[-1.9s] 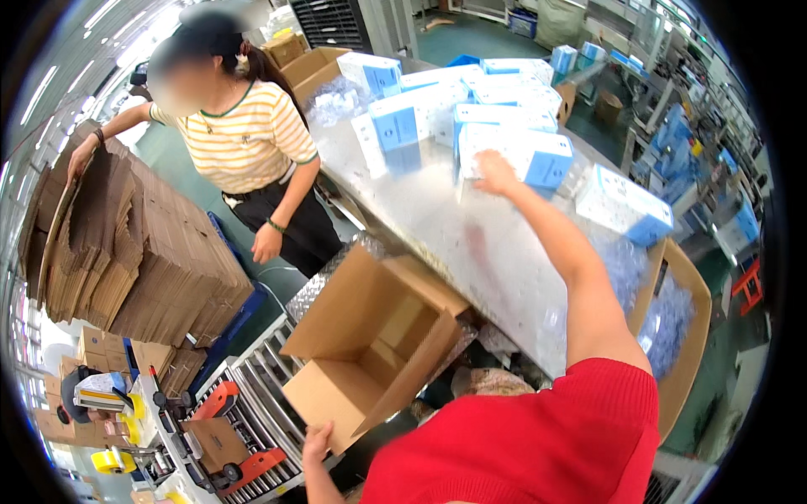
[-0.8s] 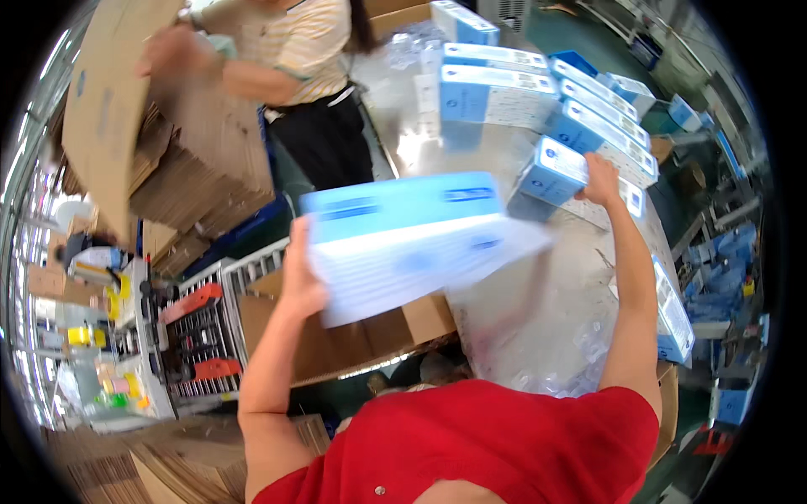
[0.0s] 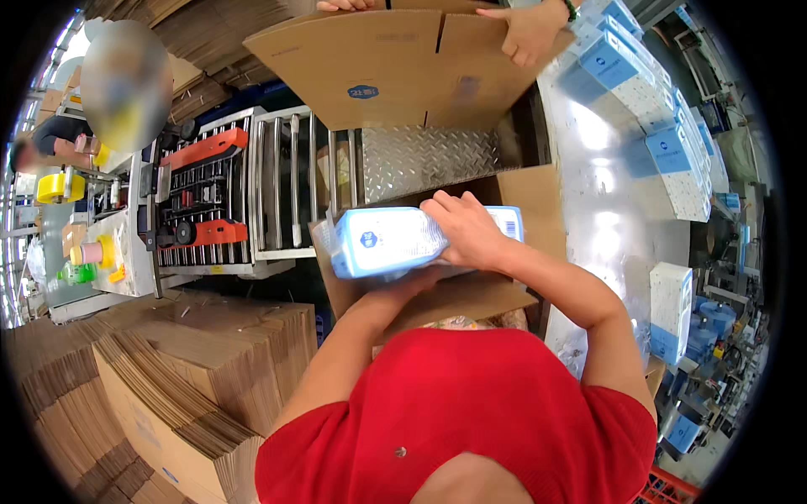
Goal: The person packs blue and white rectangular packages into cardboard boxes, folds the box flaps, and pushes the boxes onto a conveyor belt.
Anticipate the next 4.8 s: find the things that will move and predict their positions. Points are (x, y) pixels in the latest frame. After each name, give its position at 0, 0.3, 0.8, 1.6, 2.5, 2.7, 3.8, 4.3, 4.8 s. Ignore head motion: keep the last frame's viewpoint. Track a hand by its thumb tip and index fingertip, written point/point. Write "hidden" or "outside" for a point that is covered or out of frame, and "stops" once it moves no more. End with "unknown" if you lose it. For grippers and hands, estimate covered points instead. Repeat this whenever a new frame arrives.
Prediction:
blue and white package: (461, 255) (441, 269) (432, 268) (432, 268) hidden hidden hidden hidden hidden
blue and white package: (422, 239) (438, 226) (483, 229) (483, 229) hidden hidden hidden hidden hidden
blue and white package: (678, 170) (678, 170) (679, 181) (632, 178) (467, 237) (465, 280) stops
blue and white package: (720, 165) (720, 165) (720, 165) (720, 165) (658, 135) (560, 152) (440, 213) (467, 215) (467, 215)
left hand: (430, 270)/(434, 252) (426, 279)/(438, 257) (486, 240)/(499, 221) (619, 182)/(638, 160) (445, 266)/(449, 218) (451, 249)/(445, 226) (407, 238)/(406, 216) (455, 224)/(457, 202) (475, 218)/(477, 192)
right hand: (439, 253)/(429, 213) (438, 238)/(427, 212) (649, 162)/(665, 151) (648, 158)/(657, 145) (661, 175)/(679, 158) (605, 222)/(623, 164) (526, 236)/(525, 229) (591, 300)/(591, 296) (624, 174)/(627, 168)

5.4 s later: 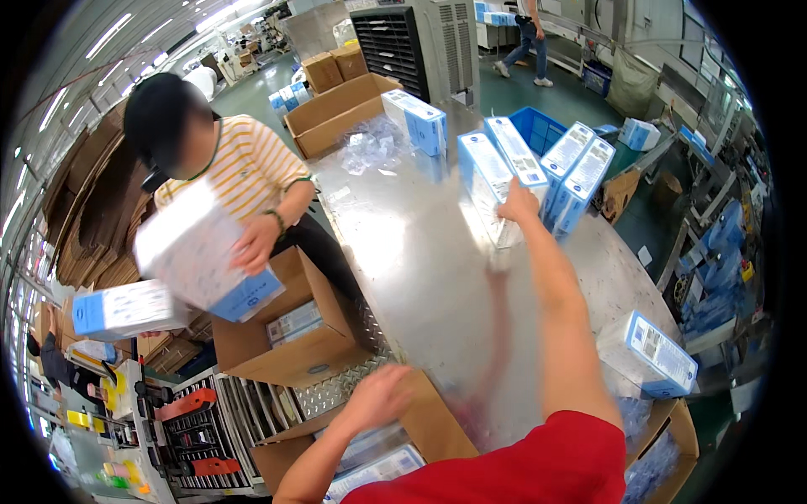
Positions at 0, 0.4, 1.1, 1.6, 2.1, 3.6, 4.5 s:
brown cardboard box: (366, 447) (366, 447) (366, 447) (366, 447) (370, 451) (296, 423) (201, 430)
blue and white package: (485, 186) (462, 331) (338, 418) (372, 458) (358, 457) hidden hidden
blue and white package: (580, 186) (580, 186) (486, 315) (302, 456) (348, 425) hidden hidden
left hand: (408, 393)/(406, 368) (459, 355)/(469, 309) (323, 459)/(292, 410) (380, 472)/(370, 448) (339, 487)/(317, 462) (260, 415)/(249, 398) (214, 410)/(199, 402)
right hand: (500, 217)/(516, 184) (548, 246)/(535, 213) (494, 330)/(483, 285) (346, 449)/(305, 426) (363, 409)/(360, 394) (345, 403)/(354, 383) (216, 406)/(219, 396)

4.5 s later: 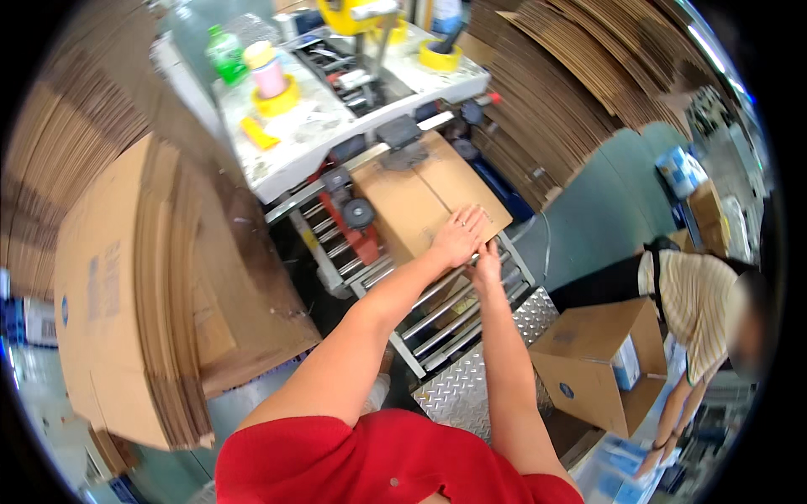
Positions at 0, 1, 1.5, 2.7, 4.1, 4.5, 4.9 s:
brown cardboard box: (426, 202) (407, 252) (407, 252) hidden hidden hidden hidden
brown cardboard box: (101, 290) (100, 310) (135, 360) (523, 462) (487, 418) (482, 425) (504, 405)
left hand: (486, 247)/(488, 218) (185, 406)/(167, 405) (164, 473)/(160, 469) (527, 425)/(527, 414) (430, 477)/(427, 449) (471, 437)/(485, 439) (420, 361)/(408, 348)
right hand: (487, 244)/(493, 237) (518, 370)/(512, 364) (545, 410)/(548, 398) (548, 497)/(558, 500) (480, 417)/(490, 388) (521, 424)/(546, 405) (579, 441)/(580, 436)

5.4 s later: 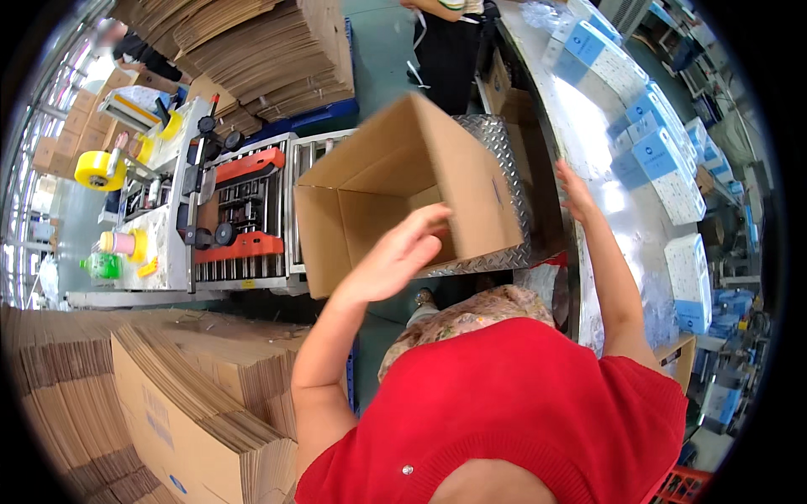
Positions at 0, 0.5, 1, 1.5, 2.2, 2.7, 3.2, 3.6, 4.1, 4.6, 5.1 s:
brown cardboard box: (410, 202) (452, 211) (455, 216) (456, 229) stops
blue and white package: (668, 176) (668, 176) (668, 176) (668, 180) (657, 120) (478, 212) (454, 271) (485, 248) (485, 248) (485, 248) hidden
blue and white package: hidden (668, 145) (668, 145) (668, 145) (658, 164) (575, 72) (454, 217) (470, 214) stops
blue and white package: hidden hidden (664, 132) (664, 132) (664, 132) (664, 132) (664, 132) (664, 132) (630, 139) (621, 139) (466, 241)
blue and white package: hidden hidden hidden hidden hidden hidden hidden (694, 145) (694, 145) (679, 159) (635, 105)
left hand: (433, 241)/(429, 213) (346, 230)/(346, 219) (353, 233)/(354, 227) (478, 133)/(474, 88) (587, 134)/(593, 97) (468, 236)/(473, 204) (458, 282)/(471, 257) (485, 252)/(484, 237) (601, 154)/(616, 123) (606, 153)/(612, 120) (449, 257)/(456, 226)
right hand: (563, 163)/(556, 167) (509, 210)/(530, 172) (516, 229)/(521, 229) (647, 191)/(660, 168) (645, 173)/(656, 147) (602, 140)/(612, 94) (438, 223)/(434, 208) (609, 127)/(613, 118) (619, 128)/(622, 109) (661, 172)/(675, 149) (641, 151)/(655, 125)

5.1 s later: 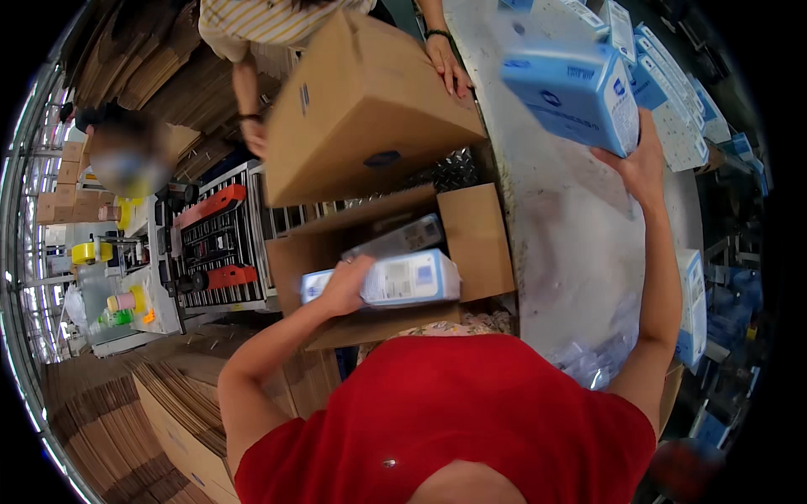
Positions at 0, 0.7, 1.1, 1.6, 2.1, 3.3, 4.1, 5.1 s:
blue and white package: (385, 280) (401, 288) stops
blue and white package: (574, 94) (293, 248) (383, 238) (424, 212) (424, 212) (424, 212) hidden hidden
blue and white package: hidden hidden hidden hidden hidden (635, 125) (601, 57) (534, 142)
blue and white package: hidden hidden hidden hidden hidden hidden (645, 74) (619, 130)
left hand: (371, 295)/(374, 264) (402, 274)/(406, 245) (431, 290)/(434, 269) (459, 244)/(453, 223) (402, 243)/(407, 209) (424, 218)/(430, 203) (563, 174)/(577, 141) (467, 205)/(441, 120)
right hand: (602, 150)/(624, 108) (385, 256)/(382, 212) (388, 241)/(380, 230) (437, 206)/(436, 196) (628, 288)/(629, 284) (629, 154)/(631, 141) (599, 98)/(614, 70) (637, 189)/(655, 154)

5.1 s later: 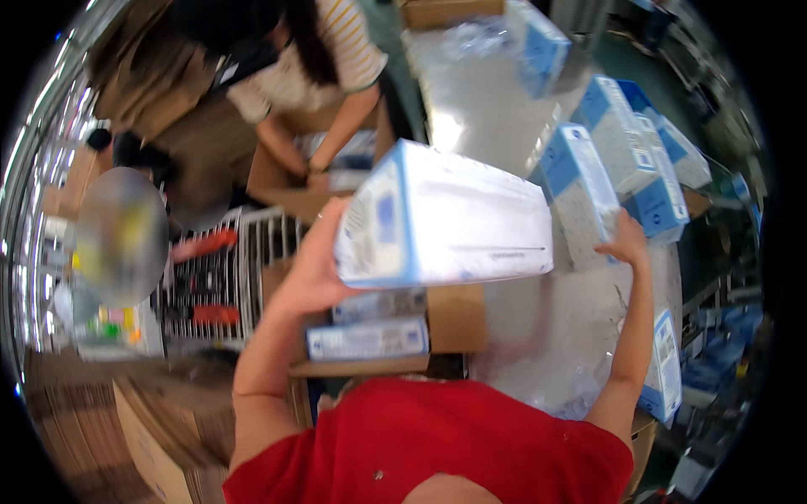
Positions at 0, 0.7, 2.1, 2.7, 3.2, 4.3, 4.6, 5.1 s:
brown cardboard box: (372, 315) (372, 315) (327, 309) (323, 314) (293, 284) (179, 287) (158, 326) (158, 326)
brown cardboard box: hidden (151, 459) (151, 459) (151, 459) (151, 459) (151, 459) (151, 459) (165, 473)
blue and white package: (441, 227) (366, 308) (323, 309) (323, 309) hidden hidden hidden hidden
blue and white package: (580, 192) (307, 283) (323, 279) (323, 279) hidden hidden hidden hidden
left hand: (389, 281)/(369, 207) (353, 321)/(354, 293) (325, 355)/(311, 306) (310, 321)/(276, 299) (268, 263)/(270, 251) (216, 274)/(198, 267) (181, 412)/(166, 414) (211, 479)/(200, 481)
right hand: (601, 248)/(621, 210) (388, 304)/(348, 251) (356, 319)/(355, 285) (361, 259)/(364, 251) (341, 274)/(360, 249) (258, 266)/(254, 251) (320, 274)/(322, 272) (289, 294)/(290, 292)

